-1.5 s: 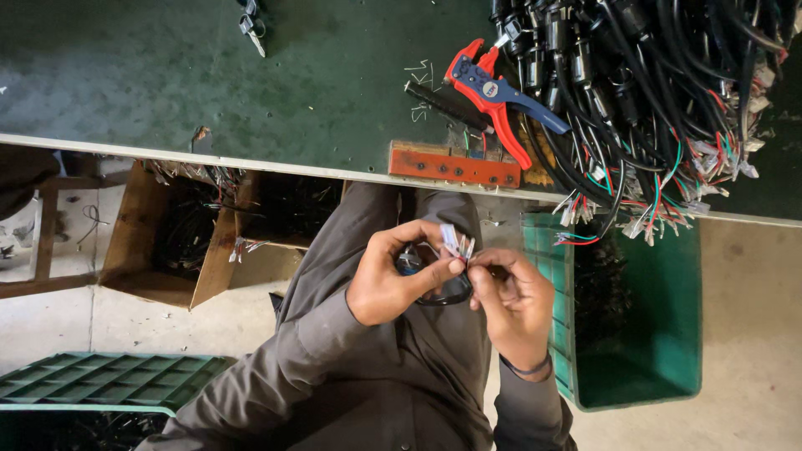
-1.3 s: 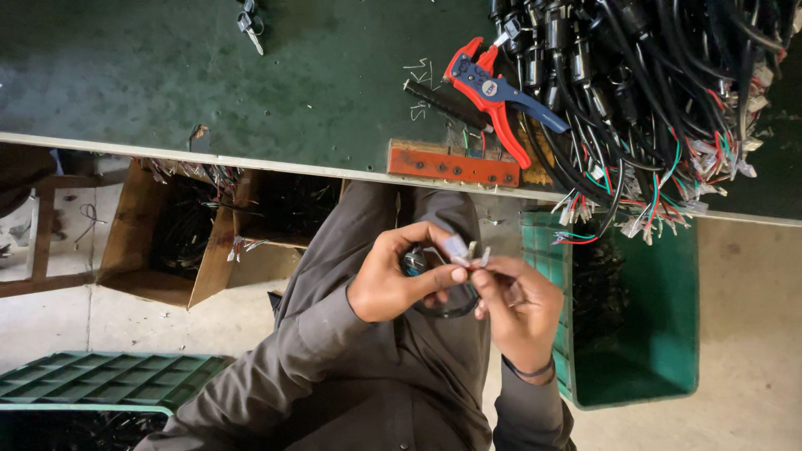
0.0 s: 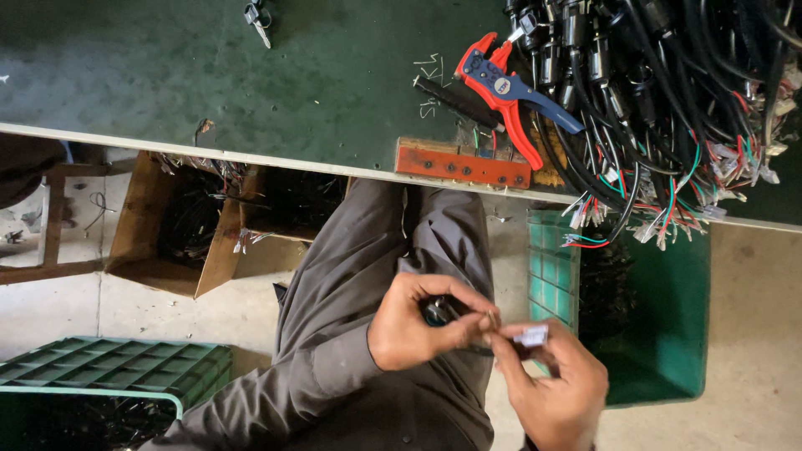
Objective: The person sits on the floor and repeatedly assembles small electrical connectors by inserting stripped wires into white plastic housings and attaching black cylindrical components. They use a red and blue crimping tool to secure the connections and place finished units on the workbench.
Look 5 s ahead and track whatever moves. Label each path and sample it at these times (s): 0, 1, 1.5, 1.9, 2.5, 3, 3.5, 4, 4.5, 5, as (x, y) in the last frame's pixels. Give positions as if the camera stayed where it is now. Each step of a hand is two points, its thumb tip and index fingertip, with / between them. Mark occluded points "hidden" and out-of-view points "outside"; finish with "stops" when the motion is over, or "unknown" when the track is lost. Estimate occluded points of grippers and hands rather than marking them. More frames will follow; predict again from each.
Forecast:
black ignition switch with cable: (441, 313) (434, 242) (445, 244) (443, 252) (444, 253) (449, 245) (448, 231) (451, 290) (448, 286) (449, 294)
keys with black heads: hidden hidden hidden hidden hidden hidden hidden (477, 306) (479, 296) (522, 306)
left hand: (484, 321)/(489, 315) (447, 203)/(444, 209) (461, 210)/(463, 222) (460, 205)/(456, 223) (463, 205)/(456, 225) (461, 203)/(460, 221) (461, 202)/(461, 213) (468, 322)/(468, 276) (434, 300)/(447, 284) (453, 312)/(468, 278)
right hand: (498, 339)/(507, 332) (463, 202)/(467, 203) (476, 202)/(481, 195) (480, 206)/(485, 207) (483, 185)/(488, 186) (497, 210)/(497, 212) (464, 216)/(457, 221) (474, 207)/(461, 207) (468, 305)/(466, 290) (557, 296)/(549, 300)

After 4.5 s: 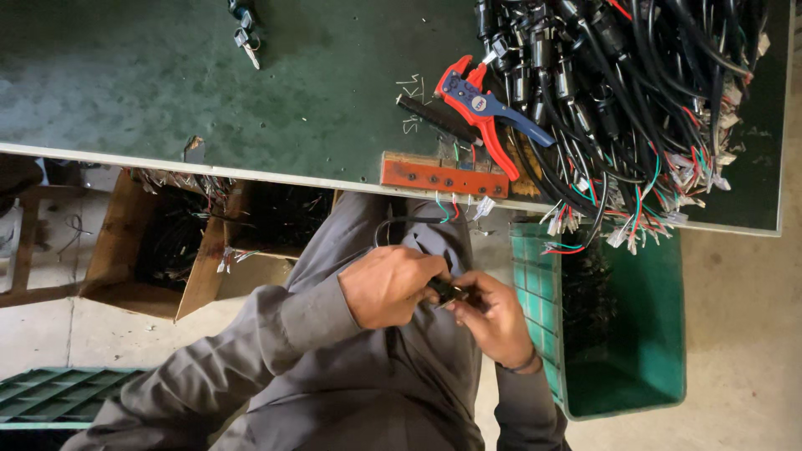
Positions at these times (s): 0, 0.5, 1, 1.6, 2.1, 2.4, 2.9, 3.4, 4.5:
black ignition switch with cable: (436, 286) (438, 290) (451, 276) (452, 270) (463, 286) (458, 275) hidden hidden hidden
keys with black heads: (466, 296) (506, 299) (496, 292) (487, 284) (482, 291) (477, 268) hidden hidden hidden
left hand: (424, 297)/(436, 282) (442, 307)/(455, 275) (445, 294)/(466, 260) (442, 288)/(468, 250) (441, 306)/(472, 269) (469, 303)/(472, 265) (388, 191)/(364, 195) unknown
right hand: (456, 304)/(453, 290) (538, 288)/(531, 293) (497, 281)/(499, 285) (487, 280)/(489, 288) (482, 282)/(480, 292) (517, 272)/(495, 280) (732, 74)/(714, 93) (422, 292)/(414, 292) (472, 276)/(444, 276)

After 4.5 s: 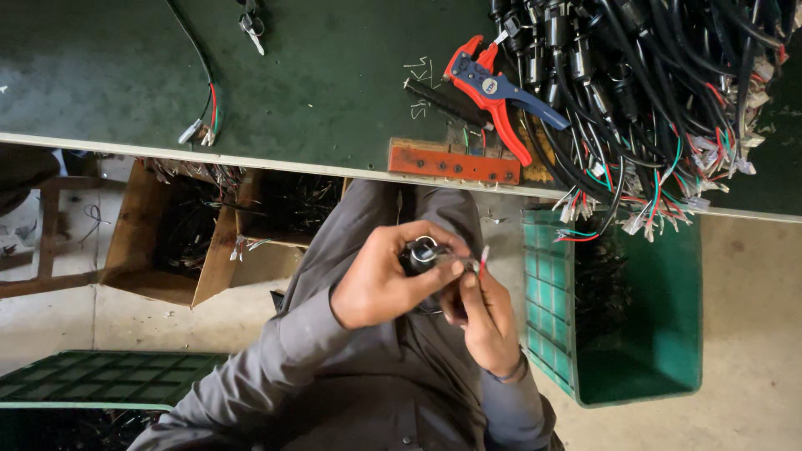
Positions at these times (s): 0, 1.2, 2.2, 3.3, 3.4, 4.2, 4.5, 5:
black ignition switch with cable: (422, 256) (429, 291) (409, 212) (421, 211) stops
left hand: (452, 268)/(456, 250) (462, 299)/(464, 289) (440, 202)/(442, 204) (451, 203)/(455, 210) stops
right hand: (478, 273)/(450, 272) (482, 323)/(488, 301) (465, 204)/(474, 210) (479, 213)/(485, 222) (480, 213)/(485, 223) (479, 215)/(484, 223) (476, 199)/(483, 198) (495, 197)/(496, 196)

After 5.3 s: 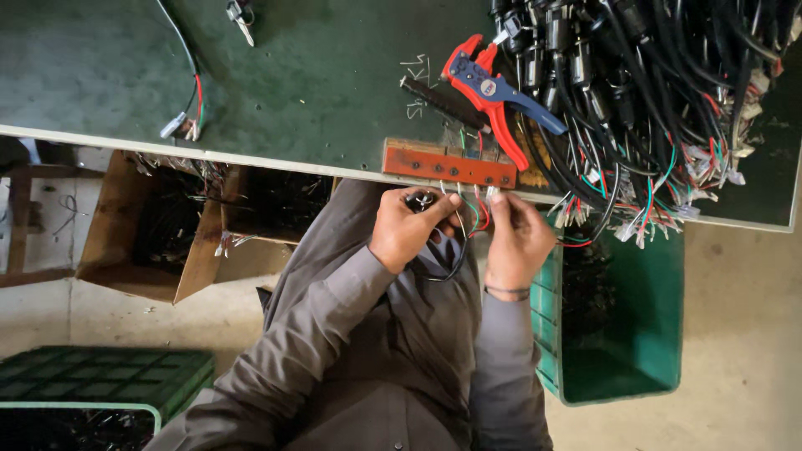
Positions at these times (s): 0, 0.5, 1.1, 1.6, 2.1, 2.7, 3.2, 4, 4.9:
black ignition switch with cable: (420, 204) (420, 206) (446, 253) (445, 278) (449, 273) (436, 266) (449, 271) (477, 272) (488, 280)
keys with black heads: hidden hidden hidden (469, 283) (472, 280) (566, 287) (499, 282) (518, 276) (532, 286)
left hand: (454, 198)/(455, 207) (453, 199)/(452, 210) (465, 329)/(499, 304) (428, 292)/(445, 274) (438, 297)/(436, 276) (440, 289)/(455, 256) (445, 290)/(469, 257) (462, 209)/(443, 211) (464, 194)/(467, 209)
right hand: (497, 202)/(500, 198) (496, 211)/(478, 209) (466, 197)/(460, 197) (466, 295)/(464, 295) (466, 287)/(468, 274) (572, 274)/(563, 270) (480, 283)/(508, 279) (519, 271)/(512, 276) (531, 280)/(522, 279)

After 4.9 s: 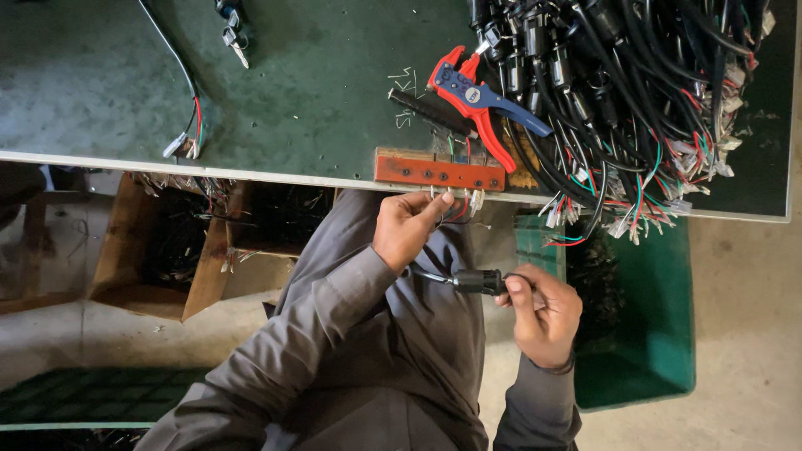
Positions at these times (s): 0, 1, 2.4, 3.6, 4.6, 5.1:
black ignition switch with cable: (474, 281) (475, 280) (474, 341) (456, 262) (348, 147) (351, 150)
keys with black heads: (516, 284) (517, 284) (520, 339) hidden (369, 108) (369, 108)
left hand: (447, 197)/(452, 213) (446, 197)/(451, 210) (428, 259)/(410, 235) (396, 182)/(406, 161) (468, 209)/(486, 192) (480, 247)/(480, 237)
right hand: (514, 278)/(507, 278) (513, 276)/(505, 279) (505, 337)/(519, 350) (491, 256)/(480, 249) (540, 234)/(541, 223) (507, 233)/(512, 221)

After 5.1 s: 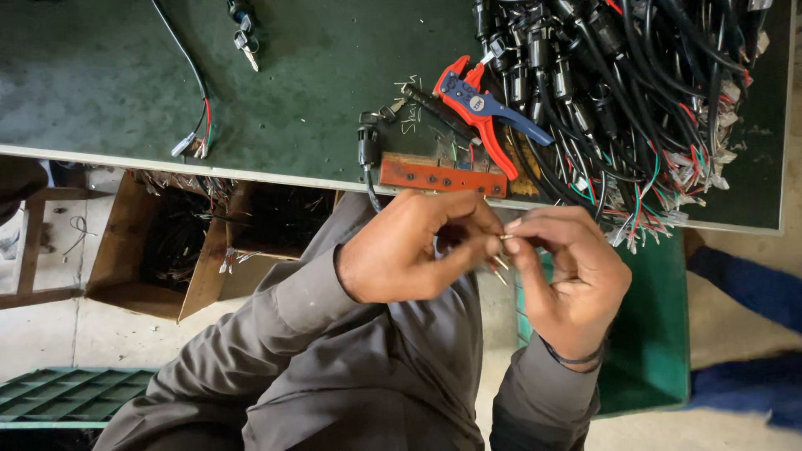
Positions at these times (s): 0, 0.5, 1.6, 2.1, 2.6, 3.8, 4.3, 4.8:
black ignition switch with cable: (368, 150) (366, 146) (357, 139) (349, 145) (357, 157) stops
red and blue crimping tool: (477, 105) (477, 105) (477, 109) (661, 96) (530, 239) (536, 214) (536, 214) (529, 214)
left hand: (492, 248)/(492, 238) (480, 249)/(478, 240) (454, 230)/(430, 226) (429, 198)/(423, 189) (477, 229)/(462, 220) (494, 232)/(485, 217) (487, 217)/(476, 196) (494, 214)/(477, 198)
right hand: (517, 236)/(522, 225) (504, 238)/(508, 229) (483, 158)/(506, 117) (607, 154)/(608, 127) (496, 253)/(504, 219) (549, 238)/(526, 182) (549, 232)/(553, 179) (538, 234)/(532, 175)

